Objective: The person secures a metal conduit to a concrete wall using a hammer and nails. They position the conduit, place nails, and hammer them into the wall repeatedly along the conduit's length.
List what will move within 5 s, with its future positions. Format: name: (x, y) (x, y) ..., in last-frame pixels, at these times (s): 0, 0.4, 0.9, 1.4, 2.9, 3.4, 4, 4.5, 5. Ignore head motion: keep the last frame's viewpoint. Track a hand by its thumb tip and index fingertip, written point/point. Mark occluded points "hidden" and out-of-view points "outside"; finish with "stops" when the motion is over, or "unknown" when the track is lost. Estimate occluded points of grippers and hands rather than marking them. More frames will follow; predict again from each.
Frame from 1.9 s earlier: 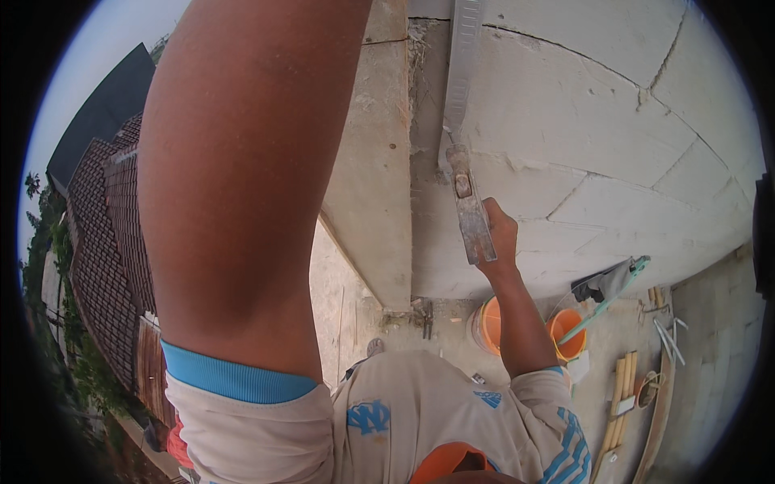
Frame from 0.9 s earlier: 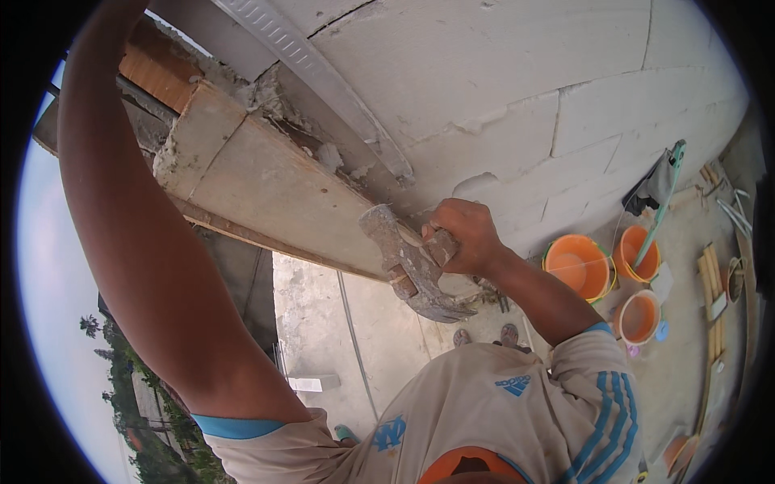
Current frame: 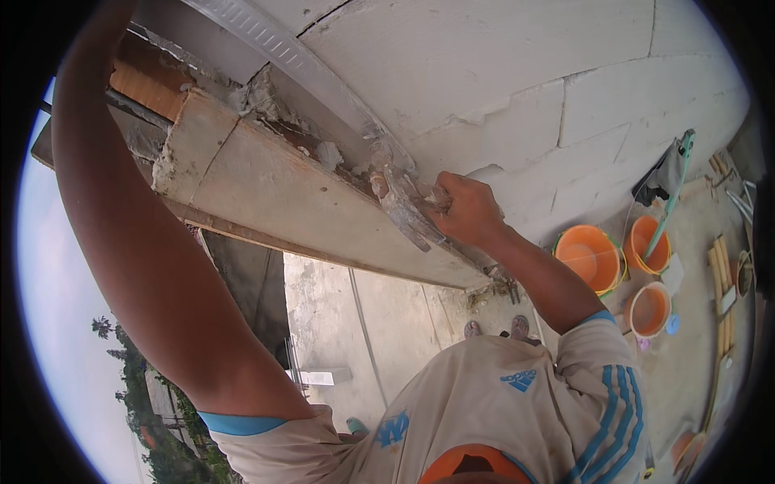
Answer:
claw hammer with wooden handle: (406, 203) (411, 215) (447, 221) (529, 264) (480, 66) (490, 9) outside outside outside
dark steel nail: hidden hidden hidden hidden (425, 185) (176, 20) outside outside outside
silver steel nail: hidden hidden hidden (360, 200) (425, 180) (156, 20) (172, 5) (204, 10) (211, 15)
right hand: (432, 216)/(441, 199) (431, 215)/(442, 197) (456, 227)/(463, 209) (481, 277)/(492, 258) (436, 165)/(464, 177) (493, 71)/(494, 79) outside outside outside

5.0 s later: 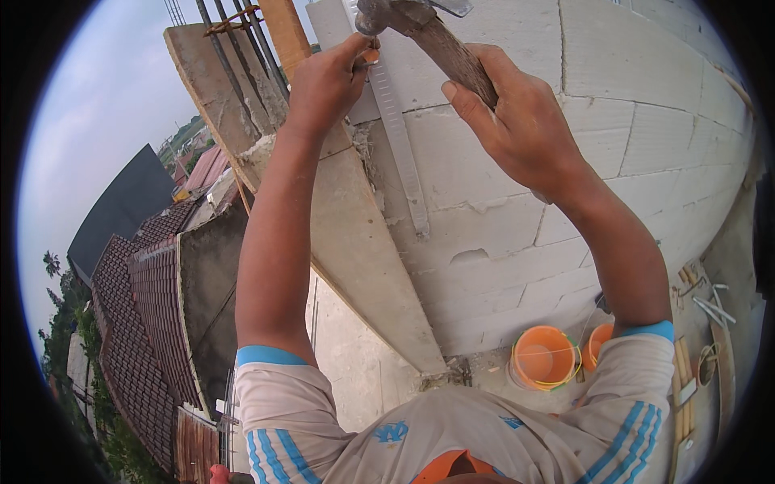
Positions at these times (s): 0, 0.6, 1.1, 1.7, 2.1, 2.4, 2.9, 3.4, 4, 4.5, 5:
claw hammer with wooden handle: (446, 51) (464, 33) (458, 38) (457, 58) (464, 72) (445, 63) (489, 58) (488, 70) (500, 61) (459, 61) (505, 46)
dark steel nail: (373, 42) (370, 43) (371, 45) (375, 49) (377, 48) (376, 48) (381, 56) stops
left hand: (362, 60)/(368, 44) (359, 62)/(368, 43) (363, 62)/(368, 45) (363, 69)/(373, 48) (365, 69)/(374, 49) (365, 65)/(372, 49) (374, 60)/(358, 26) (338, 4)/outside outside/(334, 9) stops
right hand: (453, 93)/(466, 68) (446, 76)/(468, 44) (451, 82)/(468, 53) (452, 103)/(468, 71) (451, 116)/(467, 74) (447, 105)/(463, 79) (483, 97)/(493, 84) (488, 107)/(498, 97) (486, 105)/(496, 92) (448, 96)/(467, 82) (458, 86)/(476, 72)

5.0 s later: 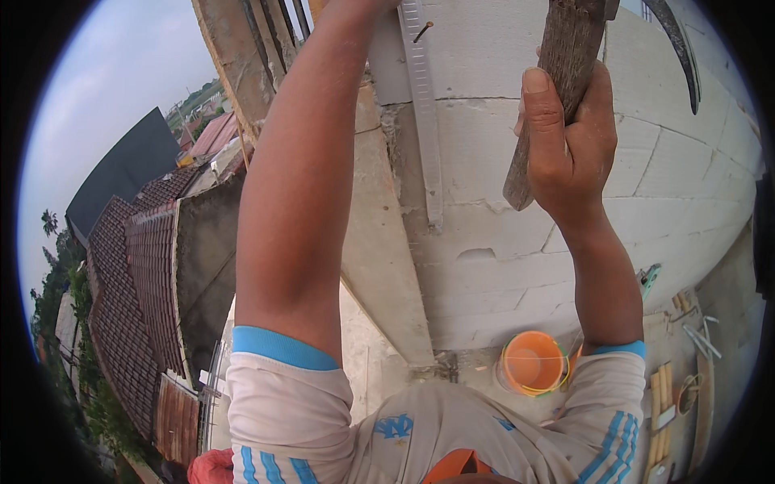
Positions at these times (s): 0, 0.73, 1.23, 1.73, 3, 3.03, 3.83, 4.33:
claw hammer with wooden handle: (569, 51) (555, 51) (523, 62) (495, 77) (485, 80) (492, 77) (478, 76) (471, 74)
right hand: (516, 81)/(532, 71) (523, 83)/(536, 75) (488, 93)/(506, 87) (482, 108)/(498, 106) (470, 118)/(491, 111) (470, 116)/(493, 109) (468, 109)/(489, 99) (468, 108)/(487, 99)

